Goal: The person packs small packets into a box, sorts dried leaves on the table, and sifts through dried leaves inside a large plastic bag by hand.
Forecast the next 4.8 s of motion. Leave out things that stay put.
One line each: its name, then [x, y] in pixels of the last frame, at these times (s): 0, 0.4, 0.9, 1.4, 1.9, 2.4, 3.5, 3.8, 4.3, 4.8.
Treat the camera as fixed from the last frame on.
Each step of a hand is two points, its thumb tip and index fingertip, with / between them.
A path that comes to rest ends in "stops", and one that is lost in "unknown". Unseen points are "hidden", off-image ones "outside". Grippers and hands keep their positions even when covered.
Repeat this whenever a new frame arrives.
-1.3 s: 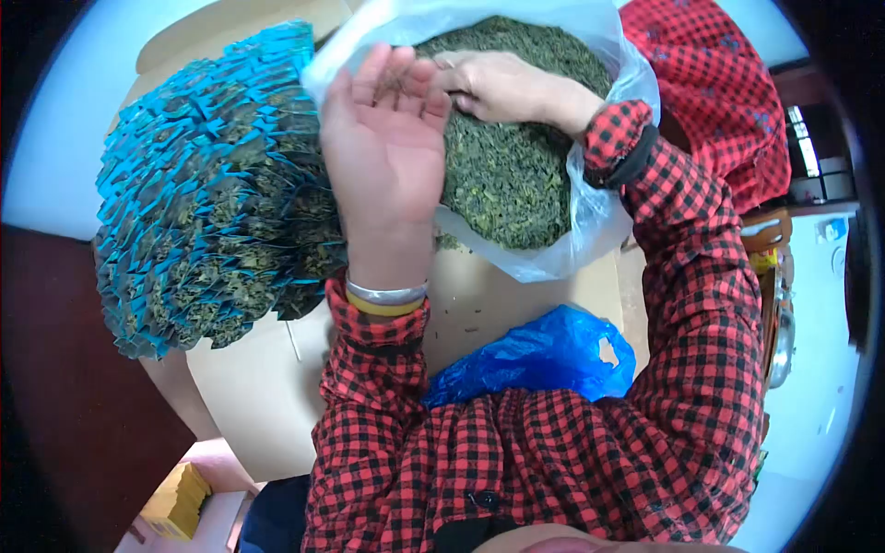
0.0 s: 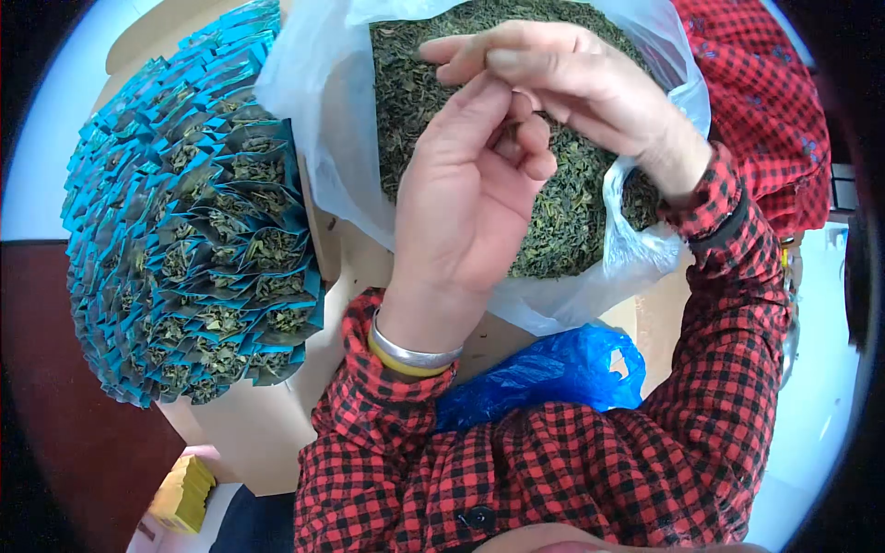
large white plastic bag of dried leaves: [498, 152] [490, 113] [521, 167] [536, 168] [531, 166] [540, 198] [531, 168] [540, 164] [522, 144] [542, 149]
small bunch of brown tea stems: [506, 122] [372, 101] [303, 116] [315, 120] [314, 129] [324, 144] [337, 133] [349, 135] [361, 147] [340, 140]
left hand: [477, 91]/[507, 71] [347, 74]/[361, 42] [281, 82]/[289, 65] [280, 103]/[292, 76] [270, 105]/[265, 86] [286, 126]/[288, 101] [288, 113]/[296, 79] [291, 108]/[303, 69] [311, 122]/[321, 73] [285, 113]/[298, 79]
right hand: [499, 49]/[460, 69] [428, 4]/outside [521, 151]/[500, 129] [458, 224]/[419, 193] [635, 121]/[608, 78] [502, 178]/[467, 156] [565, 101]/[532, 68] [578, 311]/[565, 294] [498, 149]/[504, 129] [635, 253]/[635, 240]

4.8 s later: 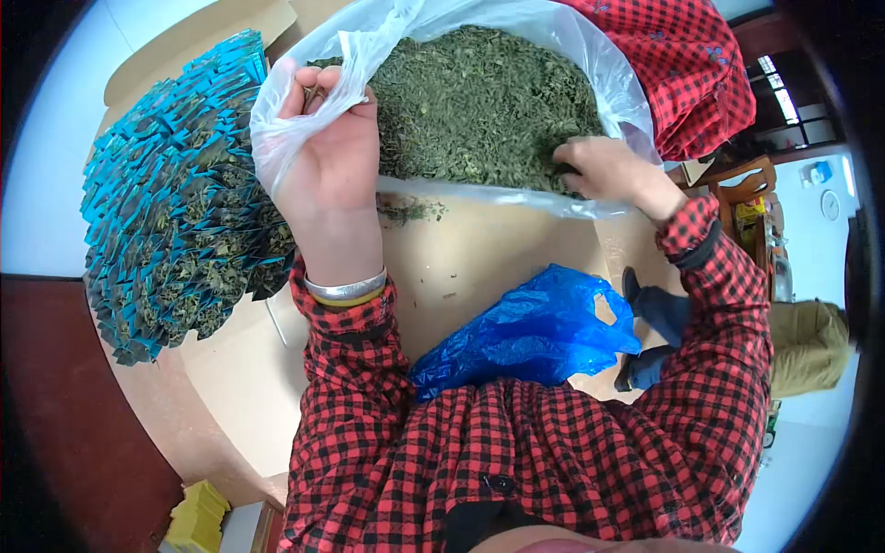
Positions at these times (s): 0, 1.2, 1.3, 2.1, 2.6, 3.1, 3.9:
large white plastic bag of dried leaves: [463, 108] [451, 102] [459, 100] [435, 106] stops
left hand: [283, 83]/[289, 65] [274, 78]/[279, 67] [306, 80]/[311, 70] [422, 321]/[431, 308] [449, 332]/[461, 324] [450, 334]/[462, 326] [481, 262]/[495, 248]
right hand: [568, 180]/[566, 170] [536, 201]/[513, 171] [550, 207]/[531, 179] [506, 110]/[503, 83] [508, 162]/[495, 153] [476, 130]/[472, 120] [537, 296]/[539, 261]

